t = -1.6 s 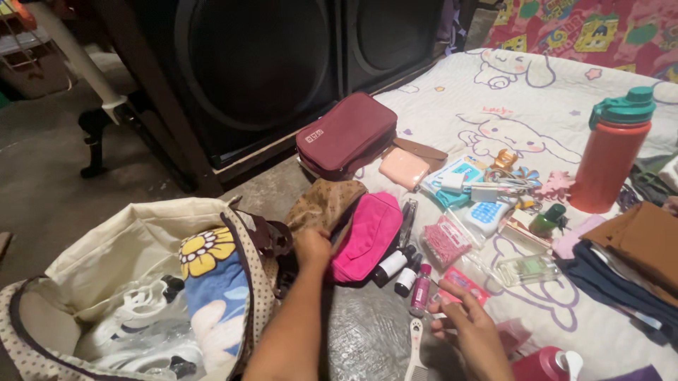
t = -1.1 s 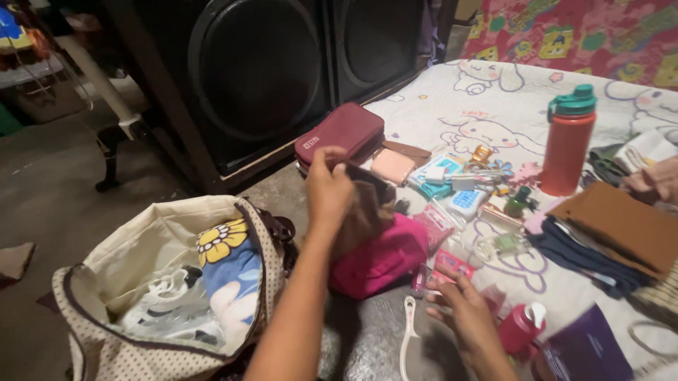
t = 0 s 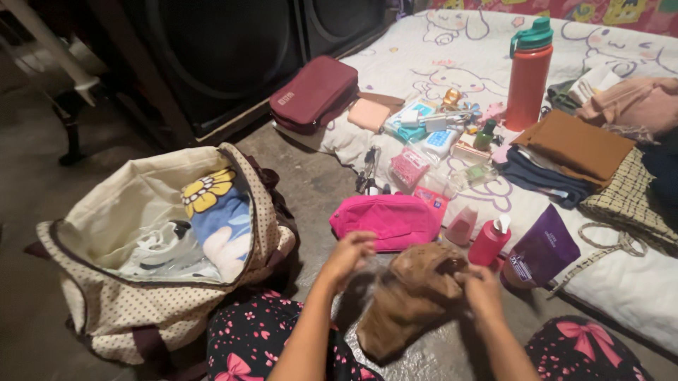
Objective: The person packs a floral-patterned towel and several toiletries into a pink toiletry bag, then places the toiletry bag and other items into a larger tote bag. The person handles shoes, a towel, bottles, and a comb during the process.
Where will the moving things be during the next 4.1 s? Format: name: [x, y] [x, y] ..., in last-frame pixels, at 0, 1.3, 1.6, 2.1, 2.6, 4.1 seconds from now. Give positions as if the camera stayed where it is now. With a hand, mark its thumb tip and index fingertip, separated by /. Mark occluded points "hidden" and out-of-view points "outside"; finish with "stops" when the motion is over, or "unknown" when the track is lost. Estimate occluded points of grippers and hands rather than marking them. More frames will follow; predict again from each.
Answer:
brown monogram pouch: [411, 296] [438, 299] stops
bright pink toiletry bag: [386, 220] [380, 206] [386, 205] [392, 205] [387, 222] [378, 217]
left hand: [363, 250]/[373, 238] [351, 211]/[353, 203] [354, 214]/[351, 208] [366, 216]/[359, 215] [348, 191]/[344, 198] [307, 204]/[307, 208]
right hand: [461, 277]/[461, 270] [363, 210]/[373, 194] [358, 208]/[371, 197] [373, 228]/[376, 213] [416, 198]/[423, 195] [426, 221]/[435, 207]

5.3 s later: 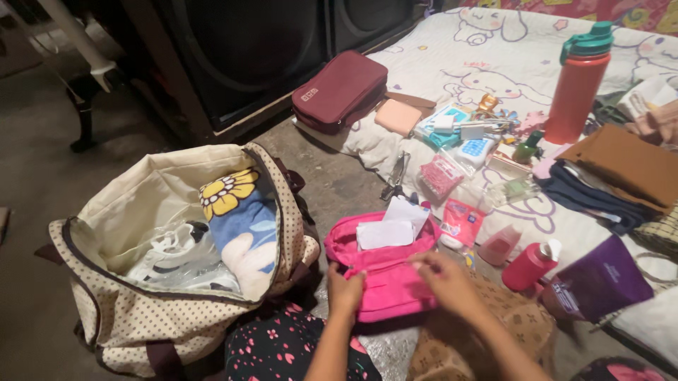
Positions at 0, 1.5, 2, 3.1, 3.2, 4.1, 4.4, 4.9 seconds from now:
bright pink toiletry bag: [383, 267] [388, 280] stops
stack of white paper envelopes: [392, 225] [385, 226] [383, 226] [396, 247] [407, 247] [561, 251] outside outside
left hand: [362, 272]/[340, 262] [364, 235]/[359, 226] [364, 227]/[347, 205] [381, 246]/[380, 229] [389, 246]/[389, 232] [516, 235]/[494, 211] outside outside
right hand: [416, 267]/[409, 261] [413, 212]/[416, 205] [399, 232]/[404, 217] [418, 250]/[416, 232] [429, 250]/[427, 235] [600, 256]/[584, 232] outside outside

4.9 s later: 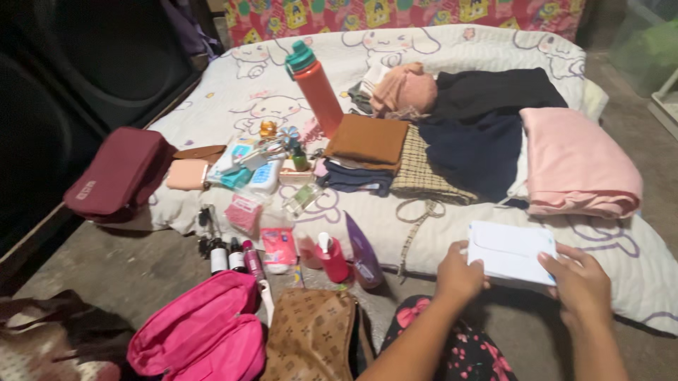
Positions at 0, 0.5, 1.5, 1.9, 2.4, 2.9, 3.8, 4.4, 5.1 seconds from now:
bright pink toiletry bag: [201, 333] [201, 333] [192, 353] [201, 350] [173, 324] [170, 338] [158, 346] [183, 337] [139, 342]
stack of white paper envelopes: [512, 252] [495, 228] hidden hidden hidden hidden hidden hidden hidden
slim magenta spray bottle: [253, 260] [253, 260] [253, 260] [253, 260] [253, 260] [253, 260] [253, 260] [253, 254] [217, 262]
left hand: [479, 262]/[467, 246] [467, 244]/[447, 227] [172, 313]/[177, 301] [171, 327]/[175, 321] [122, 355]/[106, 335] [123, 368]/[107, 338] [181, 334]/[178, 311] [202, 331]/[199, 312] [181, 304]/[194, 298]
right hand: [540, 258]/[555, 250] [524, 227]/[540, 229] [250, 302]/[246, 295] [236, 331]/[233, 310] [223, 297]/[230, 256] [231, 314]/[227, 288] [243, 283]/[237, 277] [237, 275]/[244, 243] [177, 292]/[194, 242]

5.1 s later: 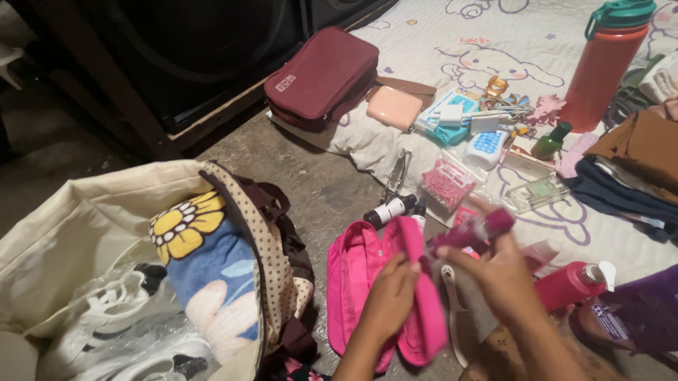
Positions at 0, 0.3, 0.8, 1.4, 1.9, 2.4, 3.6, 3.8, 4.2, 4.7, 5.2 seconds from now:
bright pink toiletry bag: [383, 291] [396, 300] [396, 300] [396, 300] [396, 301] [416, 296] [416, 299] [416, 300] [419, 305] stops
slim magenta spray bottle: [469, 234] [421, 256] [423, 289] [412, 261] [382, 274] [387, 301] stops
small dark spray bottle with white label: [418, 213] [418, 213] [418, 213] [418, 213] [418, 213] [418, 213] [410, 218] [417, 225] [422, 224] [421, 263] [396, 275]
left hand: [418, 264]/[418, 259] [414, 267]/[413, 255] [431, 285]/[439, 294] [418, 279]/[398, 265] [355, 270]/[355, 241] [343, 285]/[349, 253] [359, 267]/[361, 239] [360, 269]/[362, 241] [355, 273]/[359, 240] [370, 260]/[359, 234] [399, 262]/[389, 256]
right hand: [440, 256]/[467, 202] [422, 260]/[431, 227] [428, 209]/[418, 226] [435, 216]/[424, 224] [391, 260]/[395, 239] [376, 287]/[380, 263] [404, 231]/[402, 221] [410, 238]/[411, 230] [426, 243]/[433, 227] [411, 269]/[415, 253] [391, 293]/[400, 272]

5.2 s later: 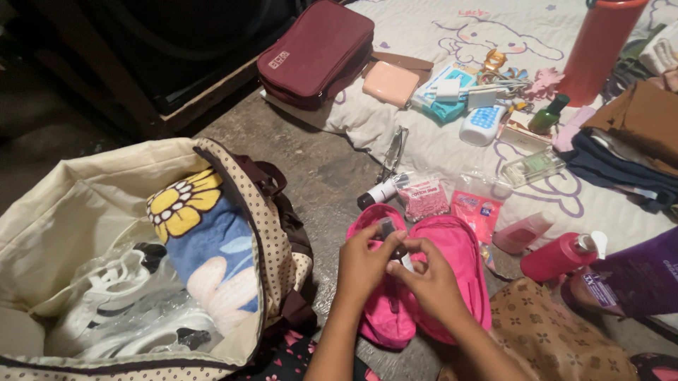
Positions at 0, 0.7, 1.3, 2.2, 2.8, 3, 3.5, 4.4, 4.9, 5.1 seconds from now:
bright pink toiletry bag: [418, 280] [421, 275] [421, 257] [421, 268] [426, 269] [426, 268] [425, 268] [430, 276] [415, 283] [418, 275]
small dark spray bottle with white label: [396, 248] [384, 267] [389, 268] [387, 293] stops
larger dark bottle with white label: [379, 193] [379, 193] [379, 193] [372, 194] [390, 194] [394, 207] [377, 252] [366, 285] stops
left hand: [400, 234]/[390, 230] [351, 241]/[351, 219] [361, 240]/[358, 215] [376, 235]/[365, 212] [364, 237]/[366, 219] [364, 239]/[355, 214] [367, 244]/[364, 210] [352, 270]/[356, 238] [338, 270]/[341, 240] [345, 268]/[337, 235]
right hand: [391, 266]/[400, 246] [376, 279]/[392, 275] [391, 260]/[406, 268] [381, 204]/[372, 182] [389, 211]/[388, 182] [402, 233]/[394, 198] [391, 293]/[378, 272] [445, 299]/[428, 265] [485, 295]/[477, 267] [498, 287]/[493, 259]

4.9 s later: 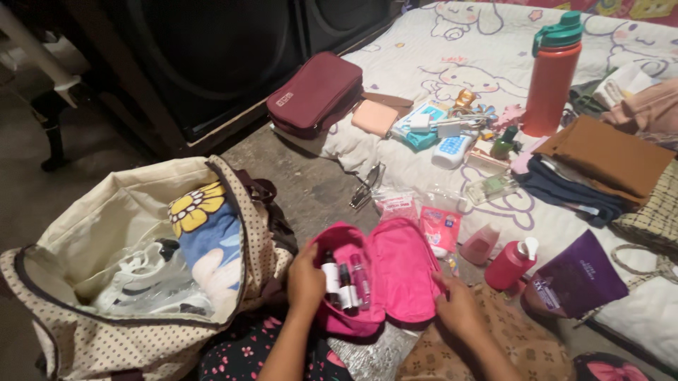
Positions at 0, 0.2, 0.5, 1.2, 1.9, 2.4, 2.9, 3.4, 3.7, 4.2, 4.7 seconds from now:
pink pack of cotton pads: [439, 226] [439, 226] [439, 226] [451, 226] [457, 259] [451, 258] [458, 260] [452, 247] [439, 241] [390, 232] [351, 240]
left hand: [312, 266]/[315, 241] [316, 263]/[312, 236] [366, 235]/[372, 211] [443, 202]/[429, 203] [444, 247]/[430, 229] [430, 251]/[437, 258] [455, 275]/[446, 255] [444, 261]/[437, 251] [431, 242]/[423, 229] [370, 247]/[363, 222] [322, 254]/[324, 238]
right hand: [439, 292]/[433, 268] [450, 285]/[447, 261] [453, 269]/[453, 250] [476, 251]/[472, 235] [483, 247]/[479, 234] [492, 263]/[487, 244] [487, 267]/[486, 232] [480, 259]/[475, 230] [473, 234]/[462, 233] [410, 240]/[407, 232] [364, 234]/[360, 229]

